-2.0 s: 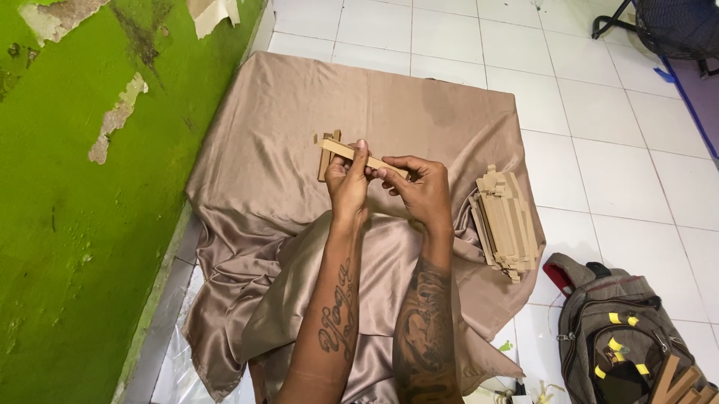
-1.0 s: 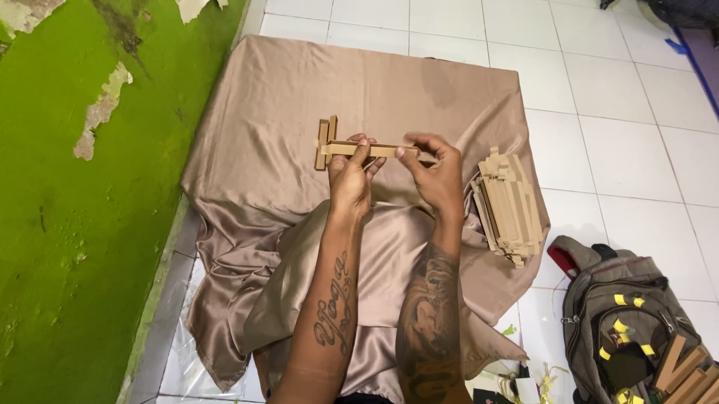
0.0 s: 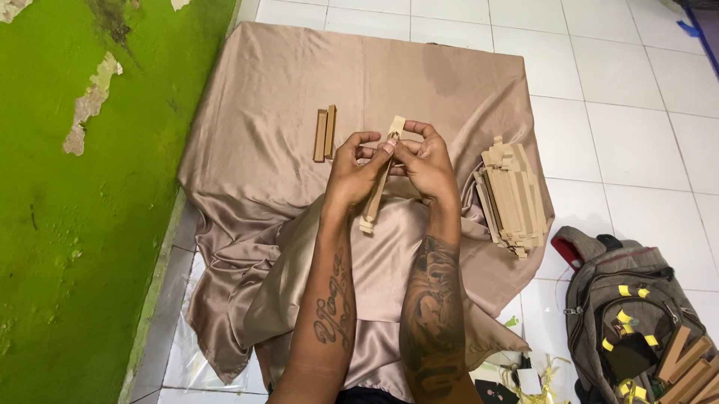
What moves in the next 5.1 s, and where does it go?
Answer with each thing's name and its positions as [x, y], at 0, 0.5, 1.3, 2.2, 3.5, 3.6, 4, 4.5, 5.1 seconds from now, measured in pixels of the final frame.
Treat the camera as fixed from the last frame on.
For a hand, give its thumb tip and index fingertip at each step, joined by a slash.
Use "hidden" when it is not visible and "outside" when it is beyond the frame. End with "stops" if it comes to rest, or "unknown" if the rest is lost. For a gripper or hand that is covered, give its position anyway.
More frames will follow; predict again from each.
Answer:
left hand: [387, 144]/[374, 136] [379, 142]/[386, 124] [379, 161]/[379, 137] [379, 156]/[377, 135] [383, 138]/[380, 137] [383, 134]/[382, 135] [385, 139]/[383, 138] stops
right hand: [389, 141]/[403, 125] [391, 137]/[403, 123] [394, 149]/[386, 140] [390, 138]/[382, 132] [396, 133]/[391, 132] [396, 132]/[393, 130] [393, 136]/[389, 132] [389, 138]/[385, 137] [399, 125]/[388, 131]

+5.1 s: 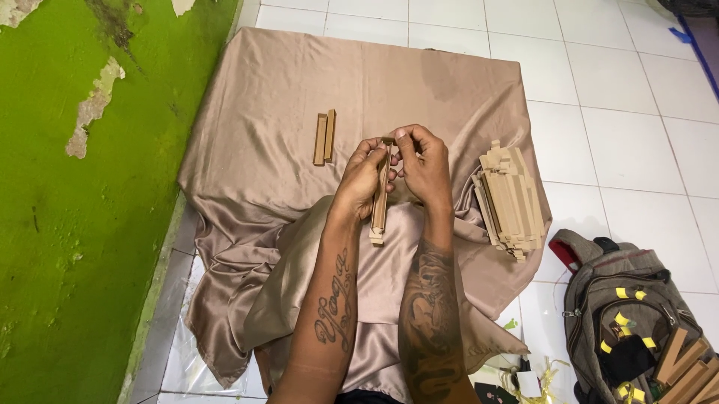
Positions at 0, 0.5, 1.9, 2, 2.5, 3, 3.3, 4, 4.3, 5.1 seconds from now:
narrow brown cardboard box: [381, 191] [383, 193] [372, 155] [366, 146] [413, 147] [389, 166] [386, 169] [390, 175] [387, 179] [386, 182]
left hand: [383, 145]/[388, 143] [386, 149]/[392, 147] [347, 131]/[339, 119] [327, 129]/[318, 125] [361, 131]/[378, 126] [379, 137]/[387, 117] [378, 138]/[389, 117] [386, 140]/[393, 134] [384, 142]/[394, 141] [388, 144]/[395, 148]
right hand: [400, 129]/[389, 136] [397, 150]/[395, 143] [415, 125]/[417, 116] [418, 125]/[416, 128] [432, 128]/[459, 116] [403, 141]/[416, 111] [395, 142]/[400, 122] [401, 141]/[401, 127] [411, 136]/[418, 108] [399, 145]/[393, 132]

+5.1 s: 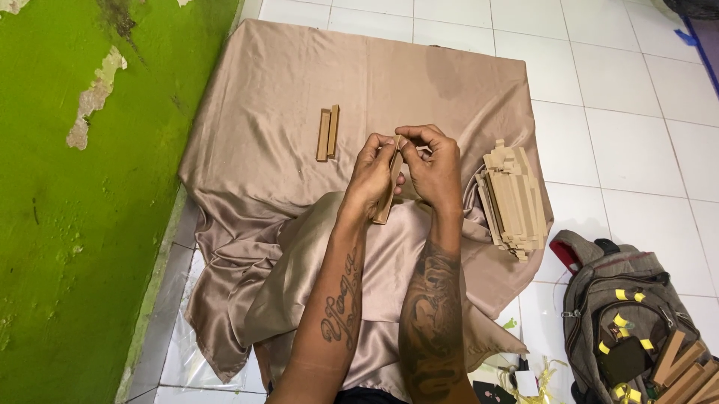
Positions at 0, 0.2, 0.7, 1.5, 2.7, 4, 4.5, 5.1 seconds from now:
narrow brown cardboard box: [390, 181] [391, 181] [384, 159] [368, 130] [375, 133] [367, 132] [376, 134] [382, 139]
left hand: [393, 143]/[400, 147] [396, 142]/[401, 147] [366, 123]/[359, 99] [336, 125]/[324, 114] [337, 119]/[330, 118] [350, 117]/[346, 116] [335, 118]/[333, 118] [357, 122]/[347, 124]
right hand: [404, 143]/[398, 130] [404, 140]/[401, 132] [404, 133]/[409, 118] [398, 140]/[404, 130] [412, 127]/[405, 127] [408, 128]/[401, 119] [414, 132]/[410, 131] [415, 130]/[412, 129]

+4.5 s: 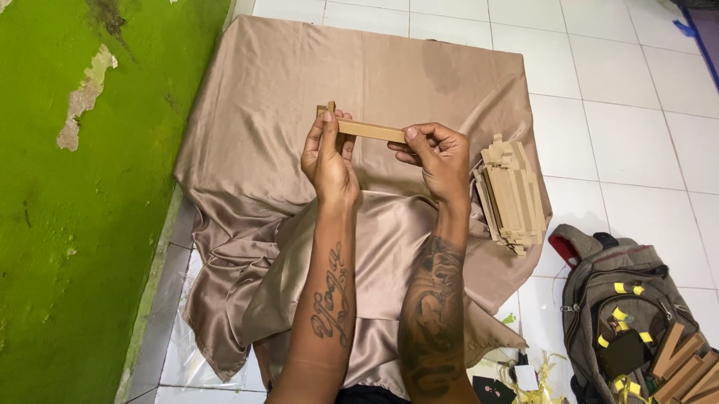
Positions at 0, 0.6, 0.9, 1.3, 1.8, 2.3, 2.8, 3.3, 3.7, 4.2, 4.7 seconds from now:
narrow brown cardboard box: [371, 131] [378, 137] [375, 135] [375, 132] [380, 135] [384, 136] [379, 143] [375, 150] [377, 149] [343, 126] [327, 119]
left hand: [328, 115]/[326, 115] [351, 118]/[341, 121] [346, 116]/[331, 120] [339, 120]/[331, 107] [363, 116]/[339, 108] [349, 118]/[336, 117] [367, 126]/[338, 121] [354, 137]/[332, 123] [373, 136]/[351, 125] [400, 138]/[396, 134] [383, 129]/[379, 126]
right hand: [408, 128]/[405, 127] [410, 126]/[407, 125] [408, 124]/[406, 120] [410, 123]/[403, 126] [404, 124]/[398, 133] [407, 125]/[403, 137] [399, 136]/[396, 132] [404, 149]/[391, 138] [407, 142]/[402, 137] [389, 131]/[394, 131] [373, 136]/[379, 130]

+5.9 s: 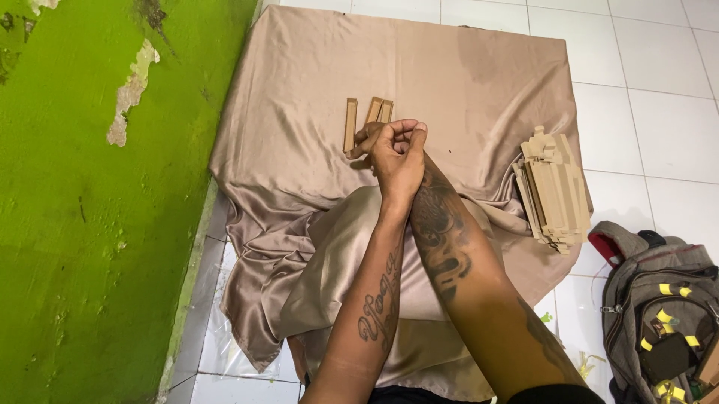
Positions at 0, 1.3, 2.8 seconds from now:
narrow brown cardboard box: [371, 119] [352, 124] [352, 124]
left hand: [417, 127]/[412, 124] [421, 125]/[416, 122] [496, 99]/[492, 108]
right hand: [462, 170]/[463, 159] [390, 115]/[389, 104] [518, 117]/[513, 115]

